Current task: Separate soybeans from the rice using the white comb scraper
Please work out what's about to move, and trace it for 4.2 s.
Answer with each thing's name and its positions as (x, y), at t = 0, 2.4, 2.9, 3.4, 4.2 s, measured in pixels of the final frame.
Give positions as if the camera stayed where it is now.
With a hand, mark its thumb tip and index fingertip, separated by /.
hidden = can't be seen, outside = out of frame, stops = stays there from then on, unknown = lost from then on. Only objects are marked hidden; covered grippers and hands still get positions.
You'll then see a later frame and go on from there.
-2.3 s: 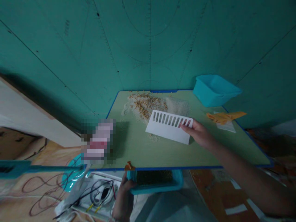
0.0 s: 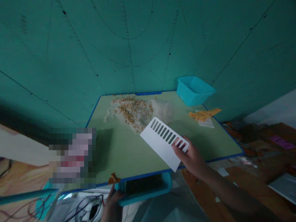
white comb scraper: (164, 142) (173, 129) (171, 133) (168, 138) (168, 144)
teal tub with dark contents: (144, 187) hidden hidden (149, 186) (154, 185)
right hand: (173, 145)/(176, 147) (184, 131)/(183, 129) (182, 135)/(182, 133) (180, 140)/(179, 139) (181, 149)/(179, 149)

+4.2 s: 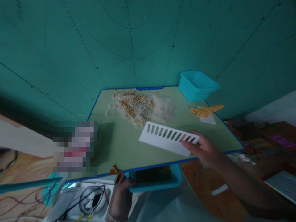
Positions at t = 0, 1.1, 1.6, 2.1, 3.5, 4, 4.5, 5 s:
white comb scraper: (168, 139) (167, 123) (177, 120) (178, 125) (157, 134) (155, 143) (154, 148) (156, 166)
left hand: (134, 181)/(134, 172) (130, 184)/(128, 174) (129, 181)/(128, 170) unknown
right hand: (182, 144)/(180, 144) (177, 125)/(177, 125) (187, 124)/(187, 122) (188, 127)/(188, 126) (170, 136)/(168, 136) (169, 145)/(166, 143) (168, 149)/(165, 147) (174, 168)/(170, 169)

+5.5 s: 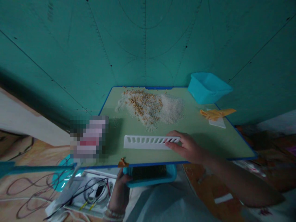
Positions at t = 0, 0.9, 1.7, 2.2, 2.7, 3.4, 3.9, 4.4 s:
white comb scraper: (151, 142) (155, 147) (162, 133) (166, 112) (159, 118) (147, 111) (146, 116) (146, 121)
soybean and rice mixture: (148, 106) (148, 106) (148, 106) (142, 104) (146, 102) (145, 98) (145, 101) (146, 103)
left hand: (132, 176)/(131, 164) (125, 177)/(125, 167) (126, 175)/(125, 166) unknown
right hand: (166, 144)/(164, 144) (168, 149)/(167, 150) (173, 135)/(172, 135) (177, 115)/(177, 116) (170, 119)/(169, 119) (157, 111)/(156, 111) (156, 116)/(155, 115) (157, 120)/(157, 120)

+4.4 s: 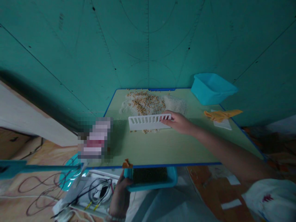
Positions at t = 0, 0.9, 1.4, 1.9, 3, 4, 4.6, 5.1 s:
white comb scraper: (150, 122) (149, 129) (152, 134) (153, 139) (162, 163) (146, 137) (142, 144) (142, 156)
teal tub with dark contents: (150, 177) hidden hidden (152, 177) (154, 178) (145, 179) (143, 179) (141, 179)
right hand: (161, 122)/(161, 121) (161, 129)/(160, 127) (164, 133)/(163, 133) (166, 139)/(164, 138) (179, 166)/(176, 165) (159, 136)/(157, 135) (158, 144)/(156, 142) (158, 152)/(157, 152)

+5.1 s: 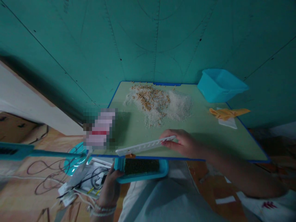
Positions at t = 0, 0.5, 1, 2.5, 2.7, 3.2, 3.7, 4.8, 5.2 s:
white comb scraper: (145, 146) (169, 117) (170, 126) (169, 132) (169, 135) (171, 152) (164, 137) (181, 123) (182, 132)
teal tub with dark contents: (142, 169) (153, 170) (155, 170) (155, 170) (155, 170) (152, 169) (151, 168) (152, 169) (153, 169)
left hand: (123, 171)/(123, 161) (135, 171)/(135, 158) (137, 171)/(138, 158) (137, 171)/(138, 155) (137, 171)/(138, 157) (134, 169)/(135, 159) (133, 168)/(133, 156) (135, 170)/(135, 161) (136, 170)/(136, 162)
right hand: (162, 144)/(160, 143) (180, 121)/(179, 120) (181, 127)/(179, 127) (182, 133)/(178, 133) (182, 136)/(179, 135) (187, 151)/(183, 152) (178, 140)/(175, 138) (193, 127)/(191, 125) (194, 134)/(191, 133)

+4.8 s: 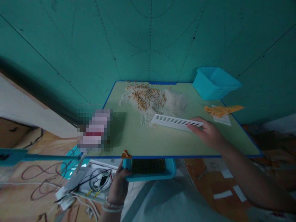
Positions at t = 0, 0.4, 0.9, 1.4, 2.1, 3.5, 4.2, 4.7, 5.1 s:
white comb scraper: (176, 122) (177, 130) (176, 141) (174, 145) (179, 116) (169, 126) (167, 130) (166, 136) (166, 140)
right hand: (188, 126)/(186, 124) (189, 133)/(186, 131) (189, 141)/(185, 141) (188, 144)/(185, 143) (190, 119)/(189, 118) (181, 128)/(179, 127) (180, 133)/(177, 133) (179, 138)/(177, 139) (179, 142)/(177, 142)

